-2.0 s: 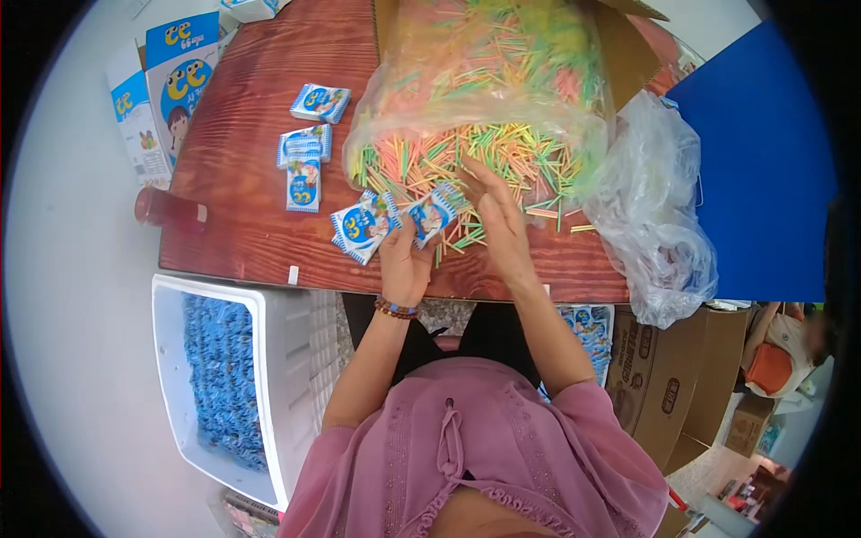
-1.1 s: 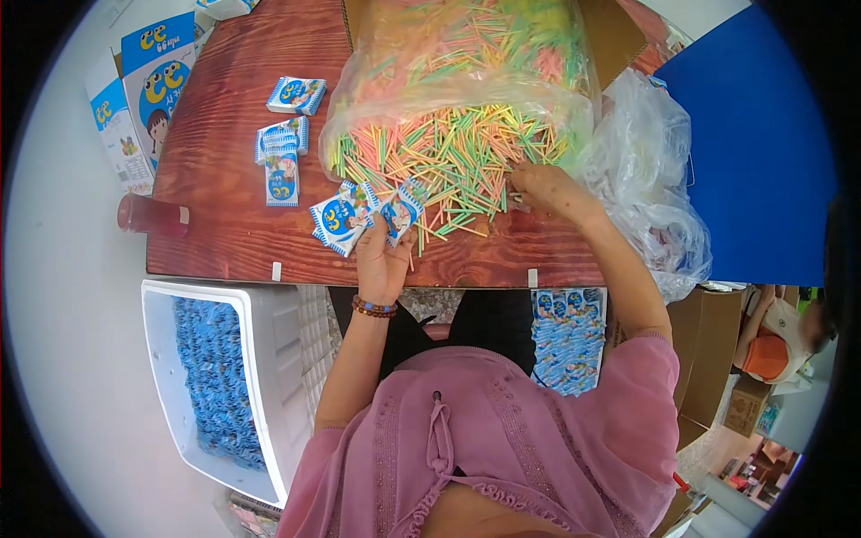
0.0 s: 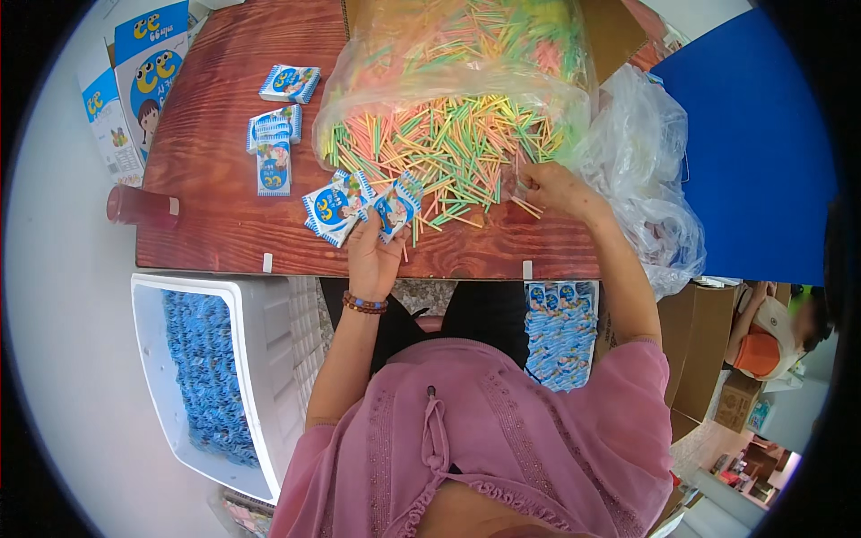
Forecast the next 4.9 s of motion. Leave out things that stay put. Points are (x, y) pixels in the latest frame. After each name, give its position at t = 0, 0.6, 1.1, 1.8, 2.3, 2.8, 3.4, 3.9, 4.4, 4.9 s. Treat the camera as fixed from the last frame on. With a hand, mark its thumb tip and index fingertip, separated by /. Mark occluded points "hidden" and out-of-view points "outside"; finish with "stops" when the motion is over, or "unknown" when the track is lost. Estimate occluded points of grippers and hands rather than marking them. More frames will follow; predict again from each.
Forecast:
blue and white candy packet: (396, 206) (400, 207) (401, 211) (363, 213) (298, 227) (278, 234) (271, 172) stops
blue and white candy packet: (338, 202) (338, 202) (338, 202) (338, 202) (338, 202) (338, 202) (338, 202) (338, 202) (336, 195) (308, 195)
small bunch of candy sticks: (525, 206) (524, 207) (436, 178) hidden hidden hidden hidden hidden hidden hidden
left hand: (371, 212)/(384, 202) (372, 214)/(387, 204) (375, 214)/(385, 194) (346, 218)/(359, 201) (294, 232)/(306, 211) (266, 250)/(272, 230) (286, 205)/(256, 193) (301, 201)/(268, 183) (319, 203)/(310, 209) (285, 200)/(287, 191)
right hand: (530, 193)/(532, 187) (531, 204)/(533, 197) (443, 181)/(441, 173) (390, 207)/(381, 198) (331, 218)/(318, 209) (295, 223)/(292, 217) (285, 154)/(289, 150) (350, 156)/(347, 149) (432, 216)/(424, 211) (449, 229)/(441, 222)

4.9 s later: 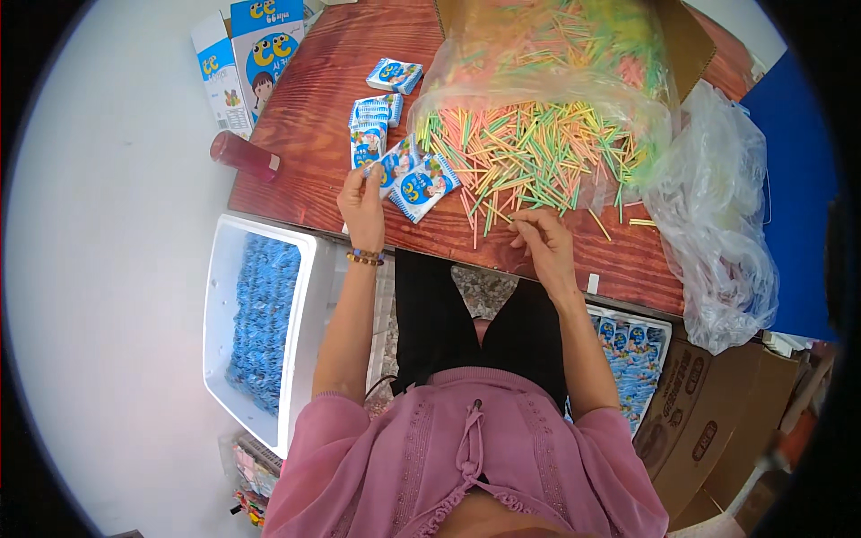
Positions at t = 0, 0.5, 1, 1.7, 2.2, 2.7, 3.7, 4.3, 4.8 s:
blue and white candy packet: (393, 165) (461, 227) (464, 235) (471, 239) (475, 241) stops
left hand: (374, 169)/(378, 163) (428, 209)/(436, 204) (452, 232)/(454, 224) (449, 225)/(460, 228) (451, 231)/(461, 234) (453, 234)/(464, 235) stops
right hand: (521, 225)/(515, 217) (490, 219)/(493, 229) (488, 230)/(481, 224) (490, 257)/(484, 235) (574, 179)/(569, 174) (598, 120)/(600, 111) (590, 137)/(591, 130) (581, 151)/(590, 143) (592, 152)/(598, 146)

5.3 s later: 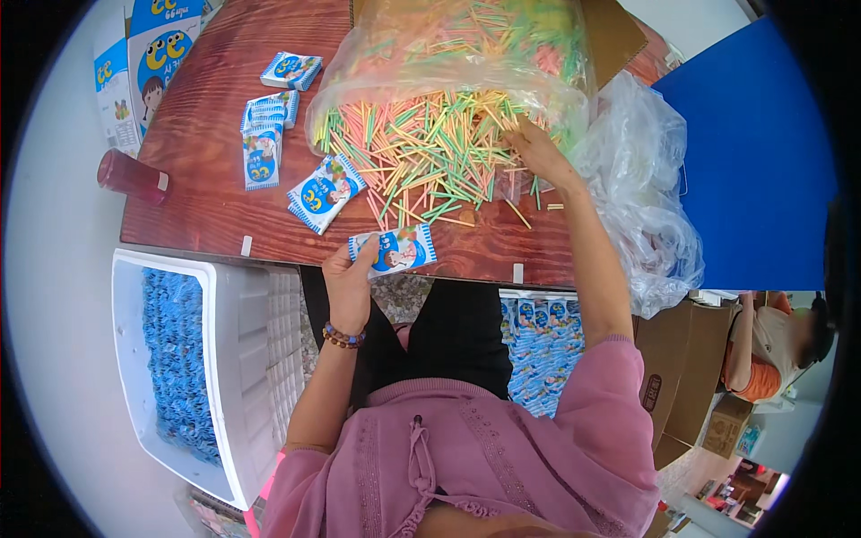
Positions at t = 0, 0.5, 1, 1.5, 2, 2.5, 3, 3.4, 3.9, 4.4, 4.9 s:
blue and white candy packet: (396, 250) (395, 250) (398, 249) (394, 248) (391, 248) (388, 216) (386, 215) (390, 208) (360, 206) (362, 197) (353, 205)
bunch of pink and yellow candy sticks: hidden (511, 137) (509, 136) (508, 137) (506, 135) (457, 164) (438, 188) (416, 184) hidden hidden hidden
left hand: (372, 242)/(380, 240) (370, 242)/(378, 240) (371, 242)/(379, 240) (369, 241)/(377, 236) (366, 242)/(374, 240) (360, 211)/(376, 210) (360, 210)/(375, 203) (360, 207)/(381, 192) (349, 208)/(371, 183) (361, 206)/(367, 183) (357, 214)/(358, 201)
right hand: (508, 134)/(512, 137) (510, 130)/(505, 126) (504, 132)/(498, 122) (506, 124)/(496, 120) (510, 117)/(505, 111) (475, 142)/(473, 136) (453, 176)/(443, 176) (428, 177)/(397, 163) (378, 174)/(356, 155) (385, 186)/(384, 175) (369, 196)/(367, 188)

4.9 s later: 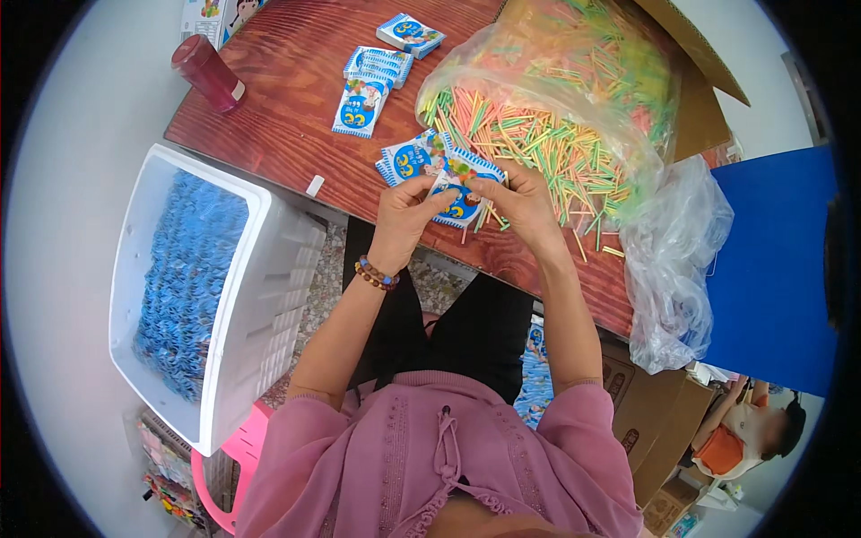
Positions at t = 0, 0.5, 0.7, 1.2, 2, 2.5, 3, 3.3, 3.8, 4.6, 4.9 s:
blue and white candy packet: (464, 187) (361, 109) (361, 112) (364, 118) stops
blue and white candy packet: (414, 159) (414, 159) (414, 159) (425, 163) (469, 210) (475, 223) (471, 226) (480, 229) (462, 224) stops
left hand: (453, 196)/(456, 184) (354, 109)/(347, 109) (352, 111)/(334, 105) (402, 155)/(387, 134) (458, 199)/(459, 189) (465, 214)/(468, 209) (451, 207)/(460, 207) (452, 210)/(461, 214) (436, 208)/(447, 210) stops
right hand: (474, 184)/(471, 175) (501, 186)/(495, 187) (517, 203)/(511, 207) (525, 214)/(517, 216) (500, 209)/(499, 212) (497, 226)/(493, 224) (504, 252)/(506, 233) (507, 251)/(507, 244) (612, 258)/(614, 249) (598, 197)/(599, 171) (598, 190)/(598, 174)

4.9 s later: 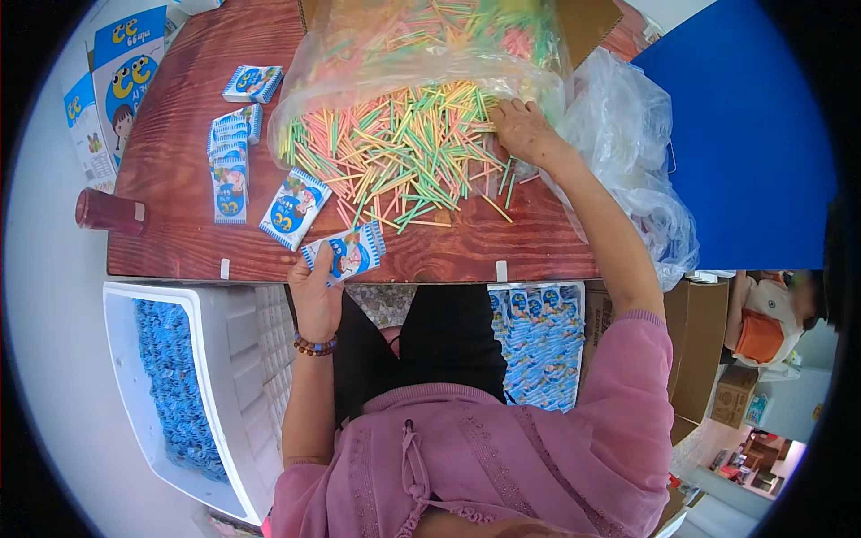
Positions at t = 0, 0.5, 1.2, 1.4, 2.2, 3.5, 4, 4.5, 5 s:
blue and white candy packet: (346, 253) (346, 252) (345, 252) (346, 251) (363, 220) (390, 212) (377, 212) (379, 210) (369, 190)
bunch of green and yellow candy sticks: hidden (498, 105) (483, 127) (485, 130) (449, 135) (459, 161) (433, 186) (424, 189) hidden
left hand: (323, 247)/(333, 242) (323, 246)/(333, 240) (323, 247)/(332, 241) (323, 246)/(334, 240) (340, 219)/(351, 211) (369, 202)/(380, 197) (349, 208)/(364, 199) (351, 207)/(367, 195) (342, 194)/(357, 179)
right hand: (505, 136)/(498, 119) (485, 114)/(482, 102) (475, 134)/(474, 127) (473, 138)/(475, 128) (436, 129)/(426, 126) (480, 141)/(443, 133) (447, 173)/(435, 150) (428, 179)/(418, 162) (416, 171)/(406, 147)

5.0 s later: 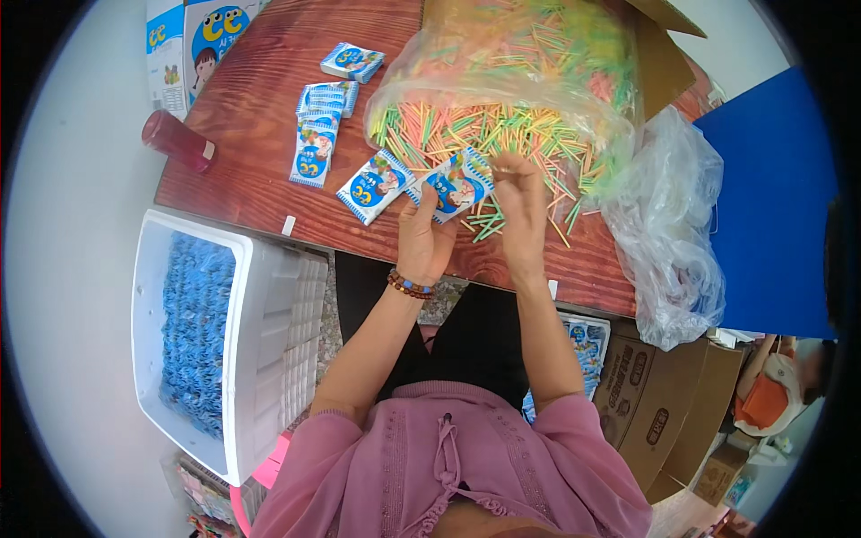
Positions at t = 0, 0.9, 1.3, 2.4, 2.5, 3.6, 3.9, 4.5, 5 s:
blue and white candy packet: (453, 186) (407, 193) (312, 166) stops
blue and white candy packet: (374, 186) (374, 186) (374, 186) (390, 174) (387, 173) (344, 225) (341, 242) (362, 251) (384, 245)
left hand: (427, 184)/(443, 174) (403, 198)/(401, 189) (319, 178)/(286, 161) (372, 182)/(348, 179) (368, 182)/(345, 179) (305, 222)/(305, 218) (324, 237)/(331, 233) (331, 239)/(351, 238) (361, 225)/(378, 226)
right hand: (505, 178)/(498, 155) (423, 183)/(427, 191) (327, 149)/(337, 157) (405, 156)/(415, 151) (402, 155)/(411, 150) (361, 207)/(366, 208) (365, 223)/(384, 228) (403, 267)/(394, 232) (401, 265)/(385, 249)

